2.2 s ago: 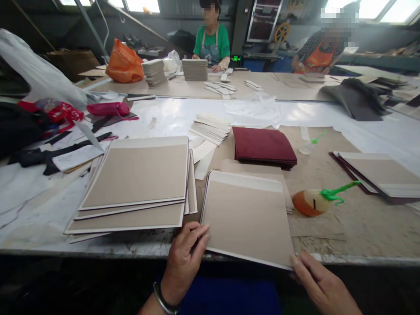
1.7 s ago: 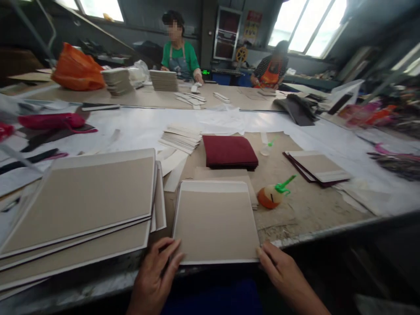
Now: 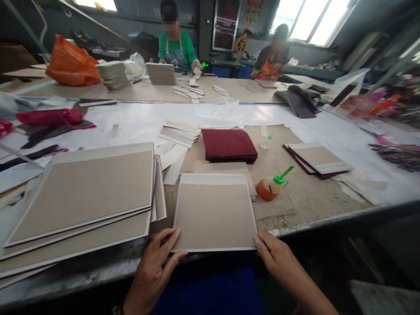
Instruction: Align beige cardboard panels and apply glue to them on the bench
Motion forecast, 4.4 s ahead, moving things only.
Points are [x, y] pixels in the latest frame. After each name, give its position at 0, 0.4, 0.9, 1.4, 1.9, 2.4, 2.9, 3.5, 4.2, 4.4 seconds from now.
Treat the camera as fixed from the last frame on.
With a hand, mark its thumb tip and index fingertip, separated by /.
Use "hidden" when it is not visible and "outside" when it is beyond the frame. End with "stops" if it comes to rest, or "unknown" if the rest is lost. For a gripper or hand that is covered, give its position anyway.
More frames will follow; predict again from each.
beige cardboard panel with white border: [215, 213] [215, 214] [215, 212] [216, 212] [218, 212] [216, 213] [219, 212] [214, 213] [216, 211] [227, 218]
left hand: [181, 252]/[182, 230] [182, 252]/[183, 230] [182, 250]/[184, 229] [182, 250]/[183, 229] [185, 248]/[186, 230] [197, 240]/[199, 219] [205, 236]/[209, 215] [204, 235]/[207, 214] [183, 233]/[176, 211] [187, 233]/[186, 215]
right hand: [256, 238]/[259, 252] [258, 239]/[260, 253] [256, 239]/[260, 252] [255, 240]/[259, 254] [255, 239]/[256, 251] [257, 238]/[257, 251] [256, 234]/[261, 245] [216, 208]/[214, 189] [249, 211]/[251, 200] [225, 205]/[237, 186]

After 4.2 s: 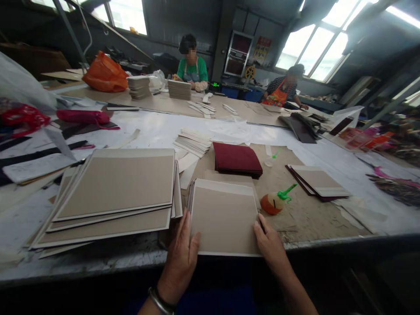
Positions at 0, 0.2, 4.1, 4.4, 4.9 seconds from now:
beige cardboard panel with white border: [225, 218] [234, 225] hidden hidden [122, 180]
left hand: [196, 233]/[192, 212] [199, 234]/[198, 217] unknown
right hand: [255, 222]/[256, 213] [234, 213]/[245, 197] unknown

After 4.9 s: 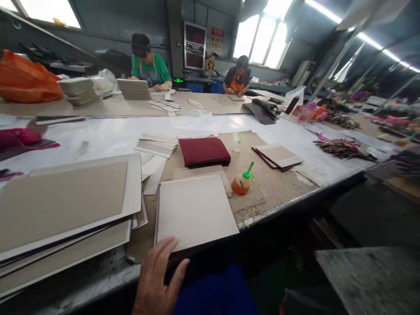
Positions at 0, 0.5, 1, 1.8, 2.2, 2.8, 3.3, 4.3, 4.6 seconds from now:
beige cardboard panel: outside [211, 226] [201, 208] [193, 212] stops
left hand: [186, 264]/[179, 241] [176, 240]/[181, 267] [158, 233]/[158, 255] [157, 230]/[155, 241] [159, 230]/[155, 241] [158, 233]/[152, 246] [159, 233]/[154, 245] [163, 233]/[154, 247] [162, 232]/[153, 246]

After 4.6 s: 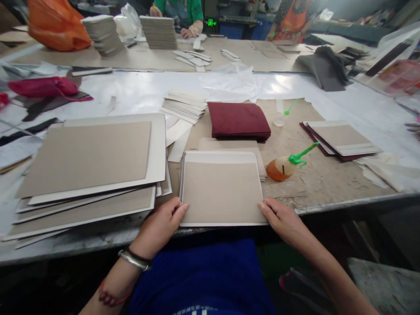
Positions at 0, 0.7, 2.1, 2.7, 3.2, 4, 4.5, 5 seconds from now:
left hand: [187, 205]/[178, 216] [187, 206]/[177, 217] [188, 208]/[179, 217] [189, 209]/[179, 218] [186, 208]/[180, 216] [188, 211]/[205, 198] [206, 216]/[210, 192] [206, 212]/[211, 193]
right hand: [260, 205]/[268, 216] [260, 205]/[267, 216] [261, 204]/[264, 214] [262, 205]/[265, 214] [260, 204]/[263, 214] [262, 204]/[262, 213] [256, 199]/[260, 203] [225, 194]/[228, 171]

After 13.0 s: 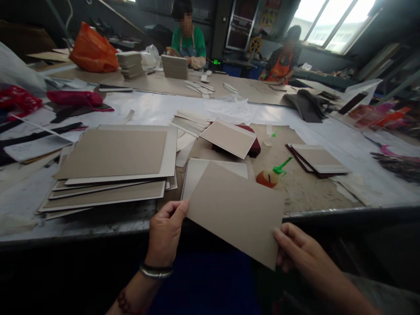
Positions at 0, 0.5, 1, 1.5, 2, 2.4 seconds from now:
beige cardboard panel: [236, 211] [219, 191] stops
right hand: [274, 226]/[276, 242] [250, 191]/[250, 194] [249, 194]/[249, 194] [247, 196]/[249, 196] stops

